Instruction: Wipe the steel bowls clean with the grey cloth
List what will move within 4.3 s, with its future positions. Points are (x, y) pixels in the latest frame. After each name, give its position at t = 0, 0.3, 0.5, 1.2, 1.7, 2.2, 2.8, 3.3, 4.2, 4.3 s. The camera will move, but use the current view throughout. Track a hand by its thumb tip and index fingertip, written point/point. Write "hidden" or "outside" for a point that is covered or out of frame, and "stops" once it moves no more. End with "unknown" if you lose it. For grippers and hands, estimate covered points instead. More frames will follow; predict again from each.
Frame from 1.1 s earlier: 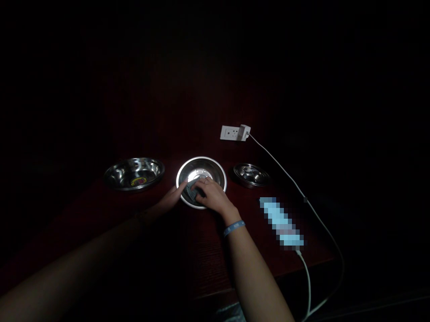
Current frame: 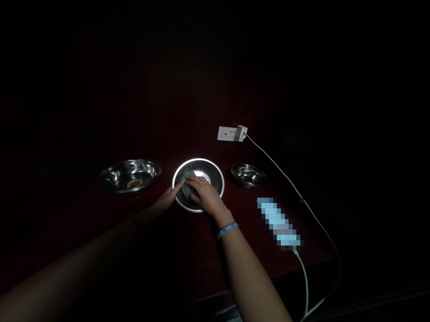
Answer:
grey cloth: (188, 186) (193, 179) (199, 178) (201, 184) (190, 186) (195, 179) (204, 177) (203, 188) (185, 191) (190, 183)
right hand: (191, 193)/(182, 182) (192, 188)/(186, 177) (194, 184)/(194, 173) (205, 180)/(208, 188) (190, 194)/(195, 195) (191, 190)/(189, 179) (200, 185)/(202, 173) (206, 183)/(209, 188) (186, 191)/(183, 187) (186, 192)/(190, 176)

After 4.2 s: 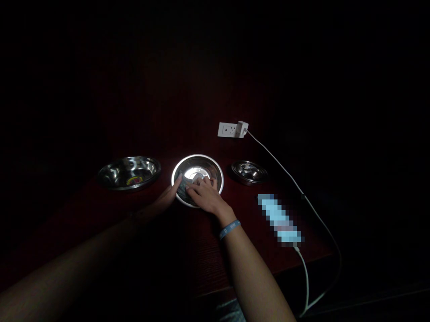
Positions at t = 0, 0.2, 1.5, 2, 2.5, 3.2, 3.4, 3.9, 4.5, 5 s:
round steel bowl: (200, 181) (200, 182) hidden (197, 178) (194, 178) (199, 180) (201, 182) (194, 188) (179, 221) (184, 219)
grey cloth: (185, 188) (191, 180) (187, 186) (194, 189) (192, 193) (197, 197) (198, 199) (185, 212) (170, 256) (174, 254)
right hand: (186, 188)/(183, 184) (187, 189)/(190, 173) (189, 188)/(188, 193) (195, 191)/(195, 189) (186, 199)/(196, 189) (194, 216)/(190, 199) (195, 217)/(192, 200) (191, 224)/(189, 204) (171, 273)/(171, 245) (174, 269)/(175, 243)

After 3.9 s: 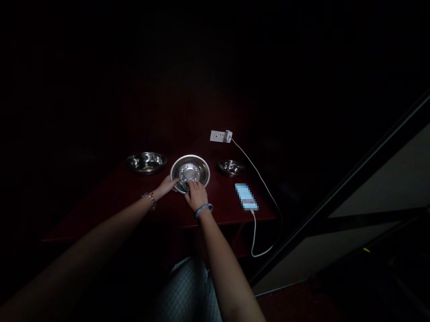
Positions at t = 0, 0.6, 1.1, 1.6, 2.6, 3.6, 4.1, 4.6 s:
round steel bowl: (190, 174) (181, 187) (183, 187) (183, 188) (183, 186) (183, 185) (182, 180) (181, 181)
grey cloth: (184, 186) (175, 204) (177, 203) (178, 203) (177, 203) (174, 200) (174, 195) (175, 197)
left hand: (182, 179)/(182, 178) (170, 194)/(170, 189) (171, 193)/(172, 190) (172, 195)/(173, 189) (171, 193)/(173, 189) (169, 190)/(172, 191) (167, 183)/(168, 178) (166, 183)/(169, 182)
right hand: (187, 193)/(186, 182) (176, 211)/(176, 200) (177, 210)/(178, 199) (178, 209)/(178, 199) (178, 209)/(179, 198) (175, 205)/(175, 196) (170, 199)/(174, 190) (171, 200)/(173, 193)

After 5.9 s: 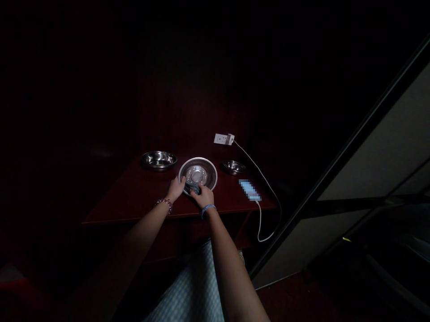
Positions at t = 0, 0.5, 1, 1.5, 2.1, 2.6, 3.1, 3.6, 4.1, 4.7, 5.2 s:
grey cloth: (193, 188) (199, 184) (202, 184) (201, 185) (194, 188) stops
right hand: (191, 190)/(194, 185) (199, 184)/(204, 174) (204, 189)/(202, 179) (199, 187)/(202, 182) (195, 186)/(195, 183) (189, 190)/(192, 186) stops

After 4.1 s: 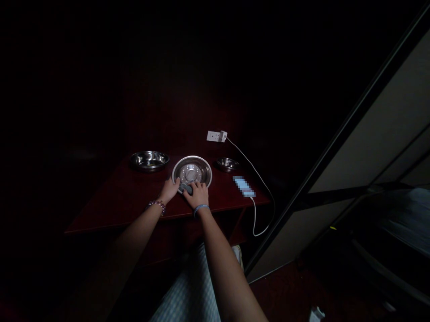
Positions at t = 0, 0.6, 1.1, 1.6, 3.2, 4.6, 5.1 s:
grey cloth: (186, 188) (187, 188) (186, 188) (185, 188) (186, 189) (199, 181) (199, 180)
right hand: (185, 189)/(188, 186) (185, 189)/(188, 185) (185, 190)/(189, 185) (184, 189)/(185, 183) (182, 194)/(185, 182) (190, 186)/(195, 176) (190, 186)/(200, 175)

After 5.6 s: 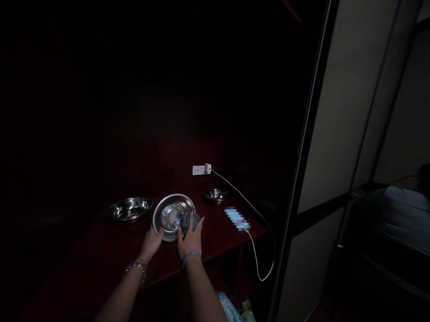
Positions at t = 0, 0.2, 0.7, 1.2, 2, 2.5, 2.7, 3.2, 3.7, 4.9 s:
grey cloth: (191, 221) (191, 222) (192, 220) (200, 218) stops
left hand: (162, 226)/(159, 219) (161, 226)/(159, 220) (162, 225)/(161, 220) (162, 226)/(163, 222) (166, 223)/(165, 224) (163, 226)/(163, 229) (162, 225)/(163, 228) (164, 225)/(165, 227) (165, 225)/(165, 226) (165, 225)/(166, 223)
right hand: (180, 229)/(193, 214) (182, 229)/(193, 213) (185, 228)/(196, 214) (199, 224)/(205, 211) (191, 225)/(202, 211) (191, 224)/(197, 215) stops

